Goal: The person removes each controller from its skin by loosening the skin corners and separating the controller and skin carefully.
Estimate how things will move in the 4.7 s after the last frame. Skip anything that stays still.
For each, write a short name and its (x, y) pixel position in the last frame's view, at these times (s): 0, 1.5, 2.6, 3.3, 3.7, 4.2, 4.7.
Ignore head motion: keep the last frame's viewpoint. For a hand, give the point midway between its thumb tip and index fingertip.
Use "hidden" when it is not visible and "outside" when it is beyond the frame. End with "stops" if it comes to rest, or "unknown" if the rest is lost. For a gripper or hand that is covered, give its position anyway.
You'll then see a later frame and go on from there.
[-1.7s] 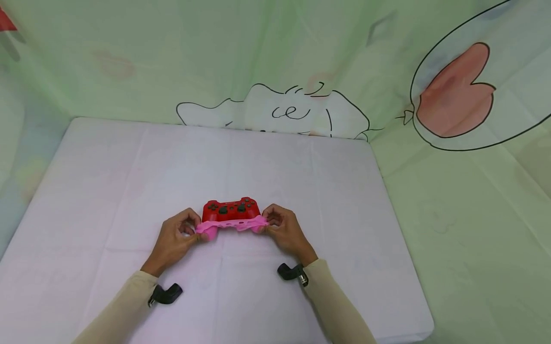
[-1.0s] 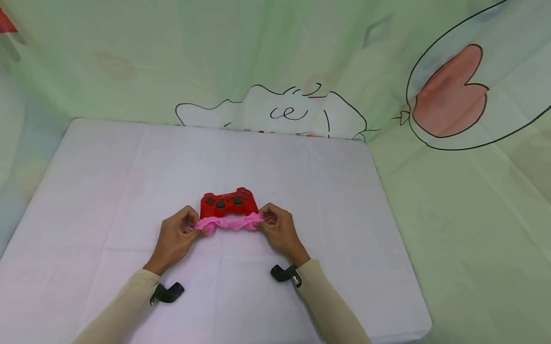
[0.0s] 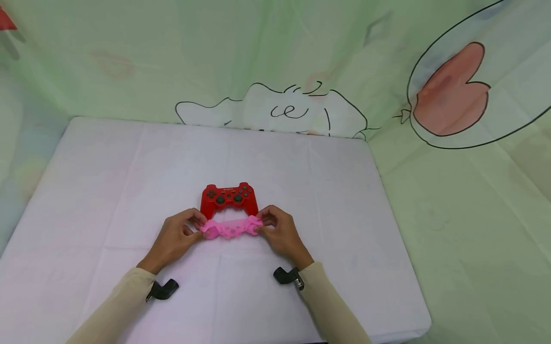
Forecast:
pink silicone controller skin: (231, 228) (234, 237) (224, 240) (231, 239) (235, 241) stops
left hand: (220, 227) (219, 239) (216, 255) (250, 220) (264, 224) (261, 221) (256, 222)
right hand: (268, 222) (268, 234) (230, 221) (273, 230) (271, 237) (274, 244) (281, 249)

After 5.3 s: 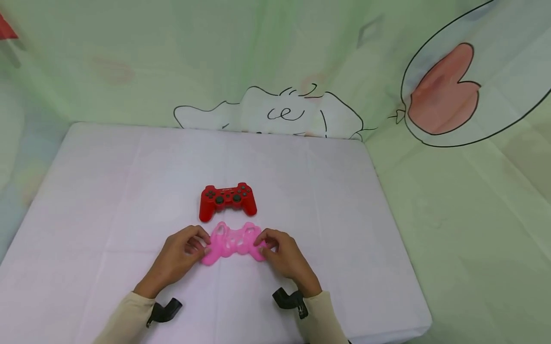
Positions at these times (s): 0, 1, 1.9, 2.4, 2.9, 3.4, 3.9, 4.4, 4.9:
pink silicone controller skin: (234, 242) (239, 239) (269, 208) (293, 197) (305, 194) (304, 198) stops
left hand: (222, 246) (227, 242) (256, 211) (282, 199) (297, 197) (299, 201) (299, 203) (297, 197) (258, 189)
right hand: (272, 247) (277, 246) (305, 220) (329, 208) (338, 204) (336, 206) (335, 208) (334, 202) (302, 192)

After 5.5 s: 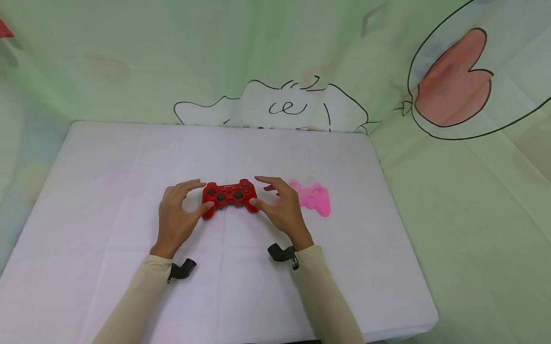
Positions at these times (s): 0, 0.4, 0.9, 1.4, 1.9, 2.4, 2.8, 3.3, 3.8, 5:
red game controller: (230, 195) (230, 195) (229, 195) (223, 195) (194, 192) (179, 188) stops
left hand: (223, 194) (221, 196) (224, 197) (218, 195) (189, 190) (176, 185) (173, 185) (173, 186) (195, 176) (296, 199)
right hand: (266, 189) (256, 191) (257, 192) (250, 192) (224, 190) (209, 186) (206, 186) (207, 188) (244, 181) (338, 195)

